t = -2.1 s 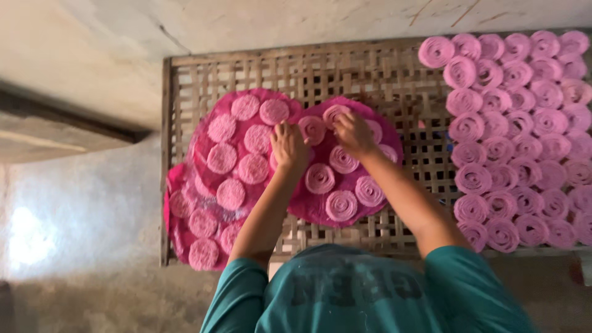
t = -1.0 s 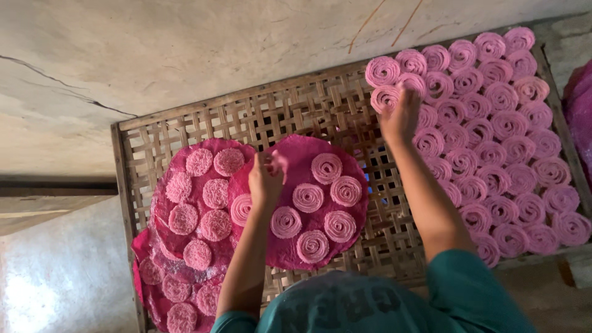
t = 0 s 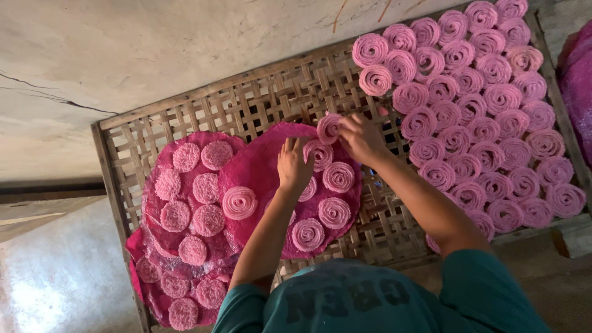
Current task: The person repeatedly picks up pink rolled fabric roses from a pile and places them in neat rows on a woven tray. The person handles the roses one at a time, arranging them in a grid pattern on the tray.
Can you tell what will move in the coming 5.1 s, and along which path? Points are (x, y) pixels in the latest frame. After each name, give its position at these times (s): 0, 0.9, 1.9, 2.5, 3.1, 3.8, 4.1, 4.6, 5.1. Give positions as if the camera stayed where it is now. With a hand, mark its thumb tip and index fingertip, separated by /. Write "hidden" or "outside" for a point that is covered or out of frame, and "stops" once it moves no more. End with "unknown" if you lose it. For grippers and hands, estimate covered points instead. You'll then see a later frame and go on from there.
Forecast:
pink spiral rose: (331, 129) (383, 107) stops
pink spiral rose: (318, 154) (326, 157) (396, 124) (395, 127) (396, 127) (396, 127) (393, 129) (387, 126) (387, 126)
pink spiral rose: (339, 177) (339, 177) (358, 152) (357, 151) (396, 154) (402, 152) (391, 148) stops
pink spiral rose: (307, 188) (307, 188) (307, 188) (307, 188) (307, 188) (306, 185) (306, 187) (322, 186) (398, 172)
pink spiral rose: (308, 235) (308, 235) (308, 235) (308, 235) (308, 235) (308, 235) (308, 235) (308, 235) (316, 218)
left hand: (312, 155)/(306, 139) (317, 158)/(312, 149) (344, 169)/(347, 154) (346, 158)/(340, 143) (366, 177)/(362, 164) (299, 180)/(294, 170) (296, 182)/(289, 169) (324, 187)/(322, 183) (337, 206)/(333, 189)
right hand: (343, 138)/(341, 134) (390, 105)/(397, 86) (403, 123)/(404, 108) (398, 124)/(402, 108) (396, 158)/(393, 155) (408, 140)/(413, 131) (399, 128)/(403, 126) (347, 185)/(335, 188) (404, 169)/(407, 165)

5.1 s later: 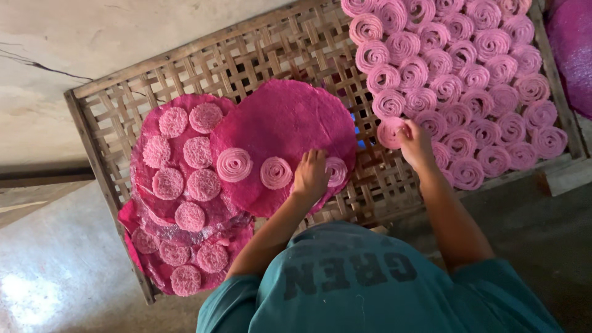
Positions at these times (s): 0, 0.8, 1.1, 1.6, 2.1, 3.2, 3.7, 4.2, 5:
pink spiral rose: (310, 183) (382, 170) (400, 160) (393, 167) stops
pink spiral rose: (334, 171) (334, 171) (311, 189) (365, 194) (389, 190) (398, 199) stops
pink spiral rose: (276, 173) (276, 173) (276, 173) (276, 173) (276, 166) (347, 93) (325, 18) (314, 16) (316, 26)
pink spiral rose: (234, 165) (234, 165) (234, 165) (234, 165) (234, 165) (228, 169) (233, 170) (239, 154) (297, 100)
left hand: (330, 171)/(326, 153) (309, 189)/(315, 173) (298, 187)/(299, 177) (347, 202)/(343, 184) (265, 162)/(254, 146) (261, 178)/(251, 168) (236, 173)/(218, 166) (247, 157)/(238, 148) (267, 161)/(257, 148)
right hand: (398, 130)/(401, 127) (390, 164)/(385, 158) (404, 158)/(410, 142) (378, 188)/(362, 189) (393, 193)/(394, 181) (348, 96)/(348, 87) (329, 15)/outside (315, 41)/(314, 23) (306, 95)/(311, 91)

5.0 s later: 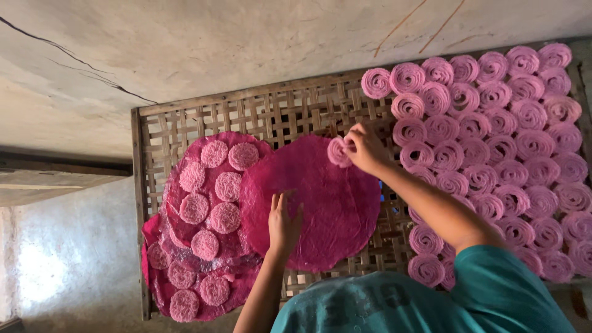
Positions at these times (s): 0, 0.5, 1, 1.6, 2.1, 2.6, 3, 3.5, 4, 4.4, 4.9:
pink spiral rose: (340, 152) (378, 114) (366, 117) stops
round magenta sheet: (311, 203) (311, 203) (323, 203) hidden hidden hidden hidden hidden hidden hidden hidden
pink crinkled disc: (243, 156) (243, 156) (243, 156) (243, 156) (245, 162) (317, 106) (327, 129) (364, 158) stops
pink crinkled disc: (215, 154) (215, 154) (215, 154) (215, 154) (215, 154) (203, 167) (200, 164) (238, 168) (367, 177) (365, 166) (365, 166)
pink crinkled disc: hidden hidden hidden (257, 192) (257, 192) (257, 192) (257, 192) (257, 192) (257, 192) (284, 190) (370, 187)
left hand: (300, 203)/(293, 189) (291, 213)/(285, 201) (287, 225)/(280, 213) (243, 197)/(233, 190) (249, 157)/(245, 159) (214, 170)/(202, 165) (201, 171)/(190, 160) (239, 162)/(240, 160) (247, 180)/(233, 164) (282, 190)/(279, 192) (240, 198)/(234, 189)
right hand: (347, 147)/(353, 144) (386, 101)/(389, 94) (357, 152)/(359, 148) (512, 133)/(518, 126) (347, 168)/(341, 162) (330, 104)/(328, 95) (344, 127)/(343, 115) (370, 149)/(379, 131) (374, 171)/(375, 161) (344, 186)/(340, 182) (376, 186)/(377, 171)

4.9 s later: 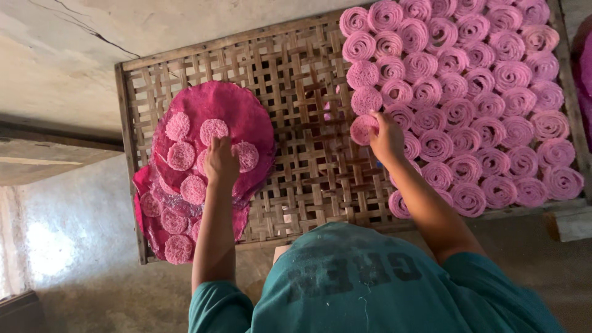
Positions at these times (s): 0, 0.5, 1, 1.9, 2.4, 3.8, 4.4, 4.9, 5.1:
pink spiral rose: (396, 93) (383, 89) (385, 89) (386, 90) (384, 90) (392, 82) stops
pink crinkled disc: (364, 130) (358, 119) stops
pink crinkled disc: (244, 156) (247, 157) (245, 158) (246, 157) (245, 159) (346, 162) (359, 153) (360, 144) (360, 141)
pink crinkled disc: (214, 131) (214, 131) (214, 131) (214, 131) (214, 131) (214, 131) (209, 124) (334, 146) (340, 185)
pink crinkled disc: (204, 162) (204, 162) (204, 162) (204, 162) (204, 162) (204, 162) (204, 162) (204, 162) (192, 149)
left hand: (236, 150)/(230, 143) (243, 159)/(239, 156) (241, 159)/(235, 156) (241, 158)/(235, 153) (240, 159)/(235, 156) (290, 165)/(281, 145) (207, 124)/(199, 125) (238, 139)/(228, 128) (190, 148)/(177, 141)
right hand: (371, 129)/(371, 113) (388, 90)/(388, 89) (395, 89)/(394, 85) (394, 92)/(393, 87) (393, 91)/(391, 88) (355, 155)/(347, 148) (353, 153)/(355, 139) (345, 147)/(340, 139) (353, 181)/(351, 167)

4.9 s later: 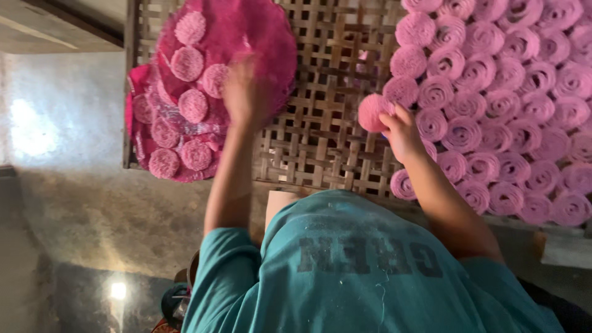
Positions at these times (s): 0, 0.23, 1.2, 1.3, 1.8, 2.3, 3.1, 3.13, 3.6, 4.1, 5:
pink crinkled disc: (375, 113) (368, 158) (390, 138) stops
pink crinkled disc: (216, 80) (215, 81) (382, 178) (387, 165) stops
pink crinkled disc: (191, 28) (191, 28) (191, 28) (191, 28) (216, 48) outside outside stops
pink crinkled disc: (187, 64) (187, 64) (187, 64) (187, 64) (187, 64) (184, 42) (261, 30) (269, 32) outside outside outside
pink crinkled disc: (193, 105) (193, 105) (193, 105) (193, 105) (193, 105) (193, 105) (193, 105) (193, 105) (185, 108) (223, 114) (369, 18)
round magenta sheet: (227, 60) (227, 60) (227, 60) (227, 60) (227, 60) (227, 60) (227, 60) (227, 60) (227, 60) (227, 60) (271, 53)
left hand: (265, 81)/(257, 66) (208, 80)/(194, 69) (283, 124)/(281, 110) (251, 105)/(247, 93) (218, 56)/(207, 57) (208, 49)/(191, 27) (259, 57)/(258, 44) (264, 62)/(261, 47) (196, 106)/(191, 102) (233, 123)/(230, 116) (311, 97)/(321, 73)
right hand: (378, 118)/(374, 107) (377, 155)/(378, 140) (387, 176)/(392, 160) (393, 170)/(401, 153) (310, 105)/(307, 94) outside (282, 32)/(267, 42) (286, 31)/(273, 36) outside (252, 113)/(245, 121) (340, 48)/(332, 39)

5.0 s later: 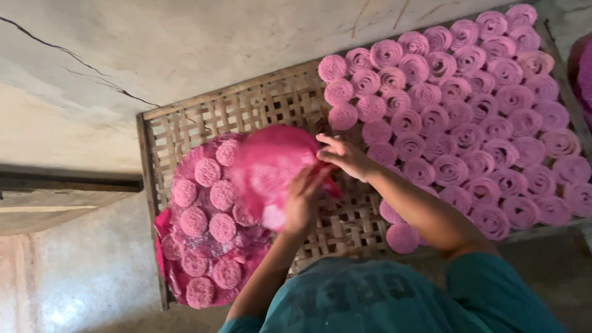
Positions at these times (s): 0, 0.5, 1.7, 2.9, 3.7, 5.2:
round magenta sheet: (280, 171) (368, 153) hidden hidden hidden hidden
pink crinkled disc: (228, 153) (228, 153) (253, 138) (359, 131) stops
pink crinkled disc: hidden (285, 165) (285, 165) (303, 183) (367, 154) (367, 154)
pink crinkled disc: (207, 171) (207, 171) (207, 171) (207, 171) (266, 167) (373, 176)
pink crinkled disc: (243, 214) (243, 214) (243, 214) (243, 214) (243, 214) (289, 209)
left hand: (319, 193)/(324, 172) (360, 186)/(360, 166) (250, 140)/(235, 139) (269, 180)/(263, 163) (272, 174)/(266, 164) (297, 213)/(292, 206)
right hand: (334, 147)/(326, 140) (414, 193)/(407, 203) (545, 95)/(555, 82) (311, 176)/(307, 171) (314, 180)/(303, 175) (357, 222)/(351, 213)

